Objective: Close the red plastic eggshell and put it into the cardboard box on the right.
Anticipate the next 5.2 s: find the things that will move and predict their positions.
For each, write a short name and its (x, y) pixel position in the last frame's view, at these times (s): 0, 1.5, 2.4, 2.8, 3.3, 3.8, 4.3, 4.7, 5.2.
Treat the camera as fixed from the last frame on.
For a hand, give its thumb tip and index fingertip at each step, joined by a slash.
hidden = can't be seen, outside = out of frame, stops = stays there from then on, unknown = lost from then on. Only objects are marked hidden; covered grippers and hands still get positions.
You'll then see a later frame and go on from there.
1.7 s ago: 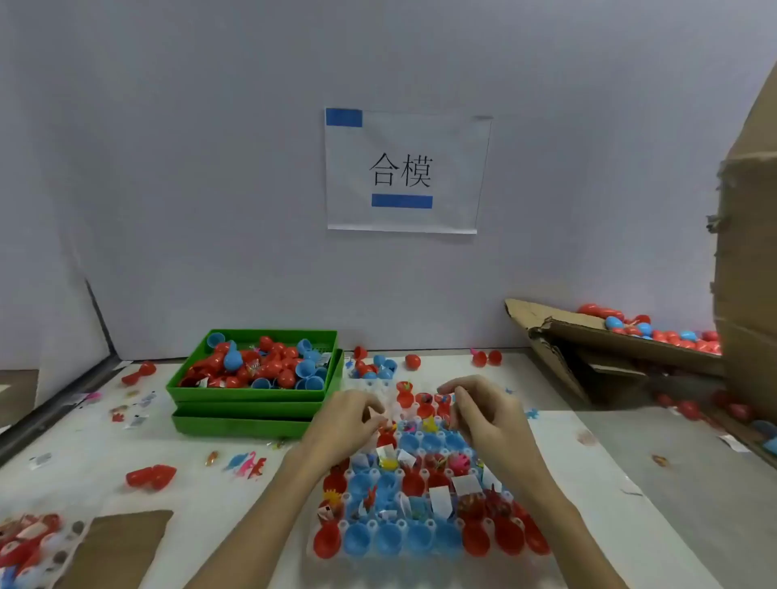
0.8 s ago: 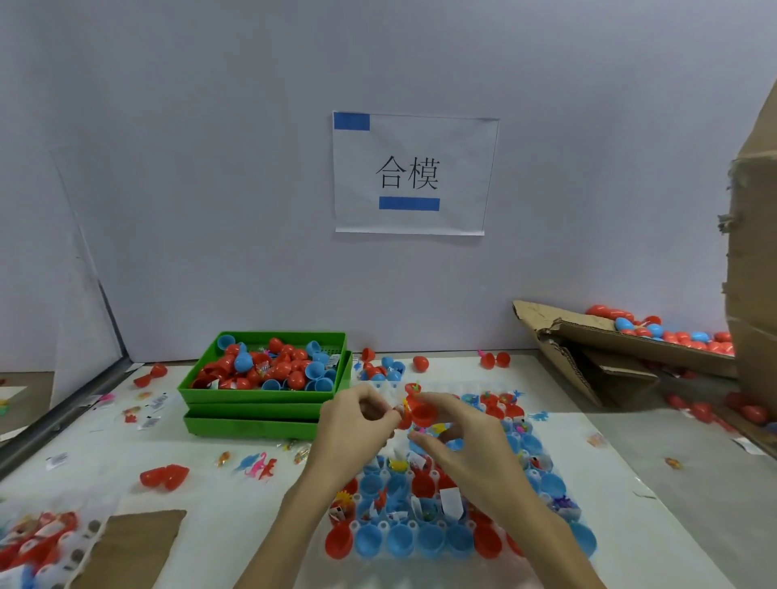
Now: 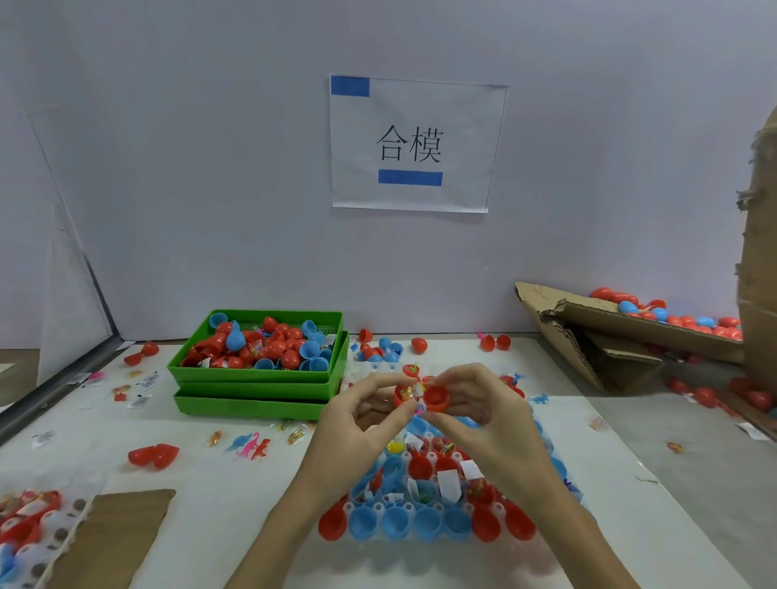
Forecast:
left hand: (413, 403)/(415, 380) (415, 400)/(408, 367) (406, 399)/(399, 370) (408, 398)/(410, 373) (413, 406)/(406, 365) (416, 408)/(408, 364) (412, 412)/(404, 373) (414, 416)/(406, 367) (422, 423)/(422, 371)
right hand: (423, 418)/(436, 380) (428, 406)/(427, 370) (418, 412)/(421, 377) (421, 410)/(425, 375) (428, 406)/(429, 368) (429, 407)/(432, 370) (427, 408)/(428, 375) (424, 409)/(426, 372) (419, 399)/(410, 384)

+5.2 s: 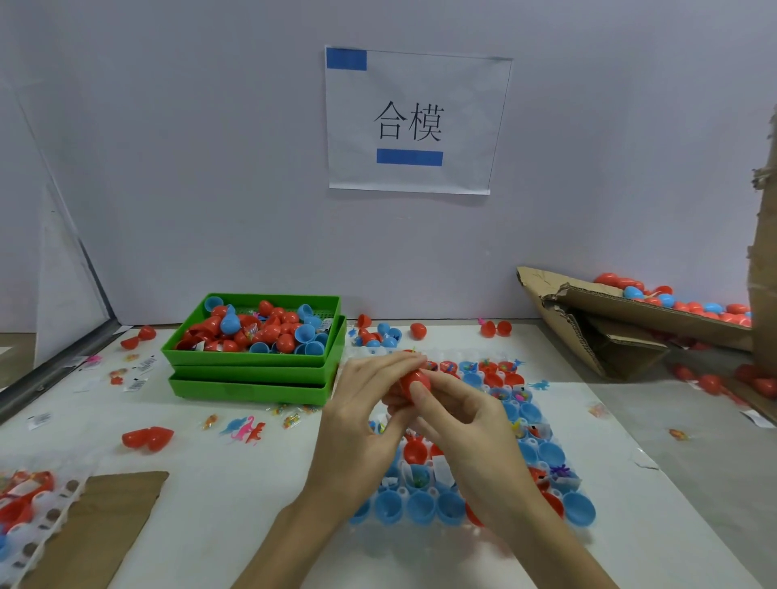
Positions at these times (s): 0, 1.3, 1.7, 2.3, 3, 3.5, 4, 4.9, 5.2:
left hand: (417, 407)/(417, 354) (418, 397)/(411, 351) (432, 407)/(431, 363) (432, 405)/(434, 362) (411, 384)/(422, 381) (425, 386)/(427, 375) (411, 380)/(426, 373) (411, 373)/(439, 381) (418, 379)/(447, 386)
right hand: (413, 382)/(404, 366) (420, 385)/(393, 378) (418, 384)/(388, 387) (428, 385)/(391, 389) (393, 422)/(407, 367) (403, 421)/(411, 370) (405, 414)/(411, 359) (412, 407)/(419, 356) (414, 409)/(416, 363)

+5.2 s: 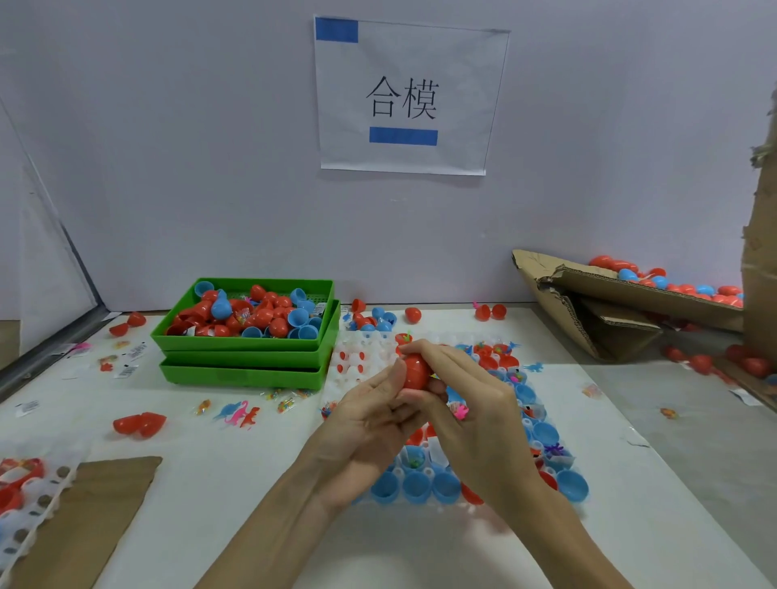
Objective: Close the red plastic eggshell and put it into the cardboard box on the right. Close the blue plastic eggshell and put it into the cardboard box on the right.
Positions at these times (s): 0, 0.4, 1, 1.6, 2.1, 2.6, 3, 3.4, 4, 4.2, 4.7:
red plastic eggshell: (414, 372) (409, 373) (541, 239) hidden hidden hidden hidden hidden hidden hidden hidden
blue plastic eggshell: hidden hidden (406, 386) (406, 386) (406, 386) (405, 386) (388, 363) (381, 367) (398, 364) (406, 364) (400, 371)
left hand: (413, 360)/(442, 367) (408, 365)/(426, 360) (341, 338)/(374, 355) (379, 381)/(374, 378) (365, 374)/(367, 377) (368, 372)/(369, 378) (376, 362)/(374, 338) (379, 362)/(381, 332) (389, 366)/(388, 352) (391, 368)/(395, 356) (402, 384)/(394, 352)
right hand: (410, 390)/(411, 344) (404, 390)/(409, 337) (537, 245)/(543, 233) (467, 337)/(461, 323) (421, 392)/(406, 379) (408, 393)/(403, 387) (404, 389)/(393, 384) (397, 398)/(389, 389) (410, 360)/(403, 357) (412, 359)/(411, 340) (400, 383)/(395, 358)

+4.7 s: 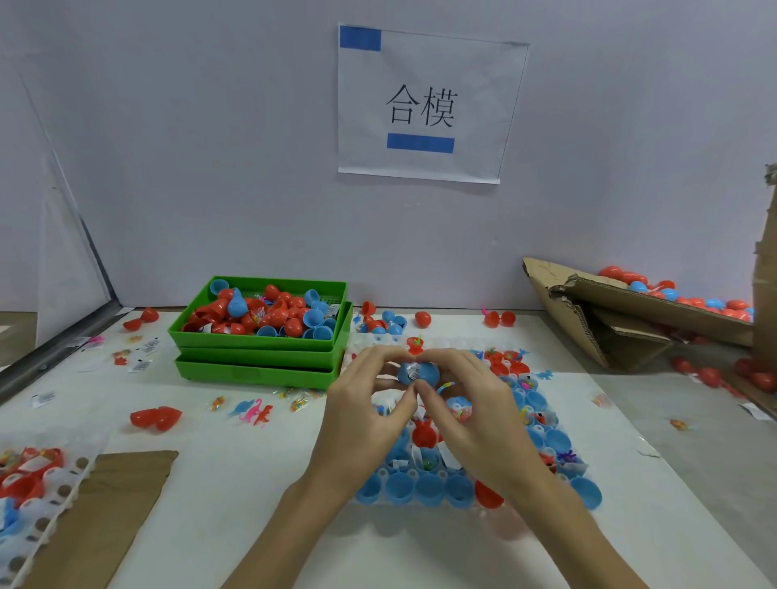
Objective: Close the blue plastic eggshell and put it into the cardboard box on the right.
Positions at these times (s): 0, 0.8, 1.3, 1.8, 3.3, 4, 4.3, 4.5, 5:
left hand: (419, 386)/(413, 355) (414, 381)/(417, 364) (411, 374)/(400, 348) (419, 385)/(416, 352) (433, 375)/(428, 332) (430, 379)/(433, 360) (432, 375)/(429, 338) (430, 374)/(426, 364) (438, 382)/(438, 362)
right hand: (418, 385)/(413, 361) (437, 361)/(428, 342) (414, 384)/(412, 352) (423, 373)/(428, 353) (434, 362)/(398, 359) (428, 373)/(396, 368) (422, 379)/(390, 358) (415, 379)/(385, 371) (427, 383)/(393, 368)

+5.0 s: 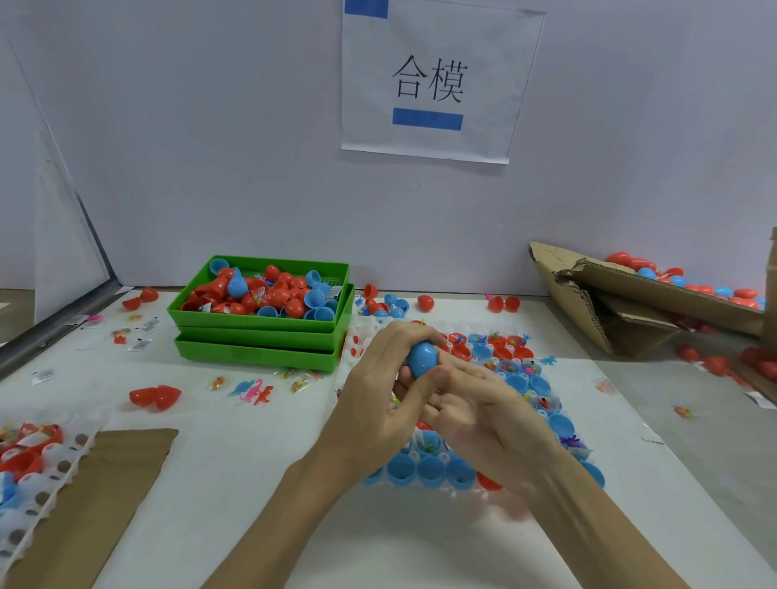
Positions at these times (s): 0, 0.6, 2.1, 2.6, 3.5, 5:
blue plastic eggshell: (422, 359) (427, 367) (426, 359) (427, 367) (600, 254) hidden
left hand: (442, 363)/(442, 343) (446, 368)/(440, 342) (416, 346)/(436, 337) (423, 345)/(420, 328) (334, 317)/(360, 317) (341, 322)/(363, 345)
right hand: (431, 364)/(396, 349) (436, 361)/(398, 355) (407, 379)/(419, 324) (416, 381)/(419, 327) (518, 281)/(507, 273) (451, 382)/(440, 379)

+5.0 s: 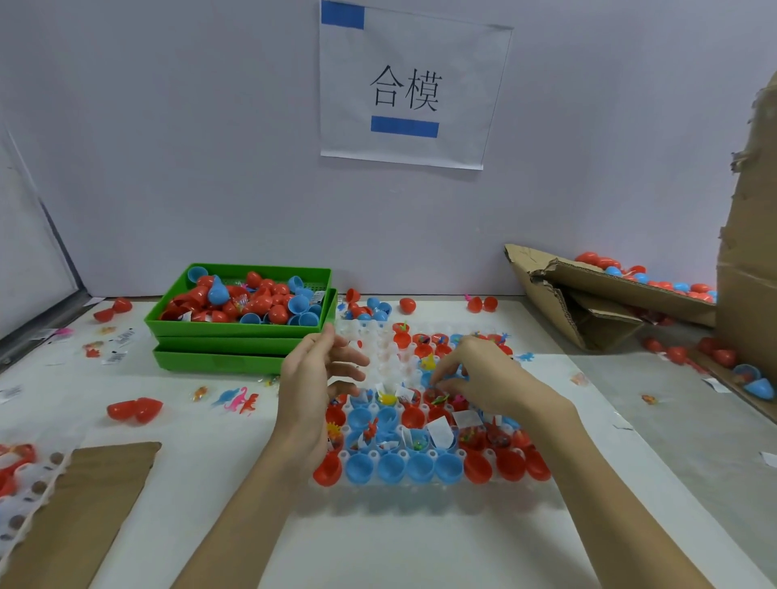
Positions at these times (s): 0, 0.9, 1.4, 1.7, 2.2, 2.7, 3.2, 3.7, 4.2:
blue plastic eggshell with yellow toy: (430, 374) (399, 359) (406, 345) (403, 344) (400, 340) (401, 339) (399, 345) stops
left hand: (328, 326)/(350, 348) (390, 345)/(390, 338) (390, 346)/(391, 330) (402, 353)/(397, 326) (394, 351)/(394, 324) (394, 344)/(391, 323) (394, 350)/(393, 336) (392, 349)/(387, 332) (400, 347)/(393, 327)
right hand: (436, 382)/(425, 379) (413, 368)/(411, 360) (418, 333)/(408, 328) (405, 348)/(402, 321) (409, 342)/(406, 320) (411, 336)/(407, 320) (403, 345)/(403, 325) (403, 349)/(402, 323) (409, 343)/(408, 326)

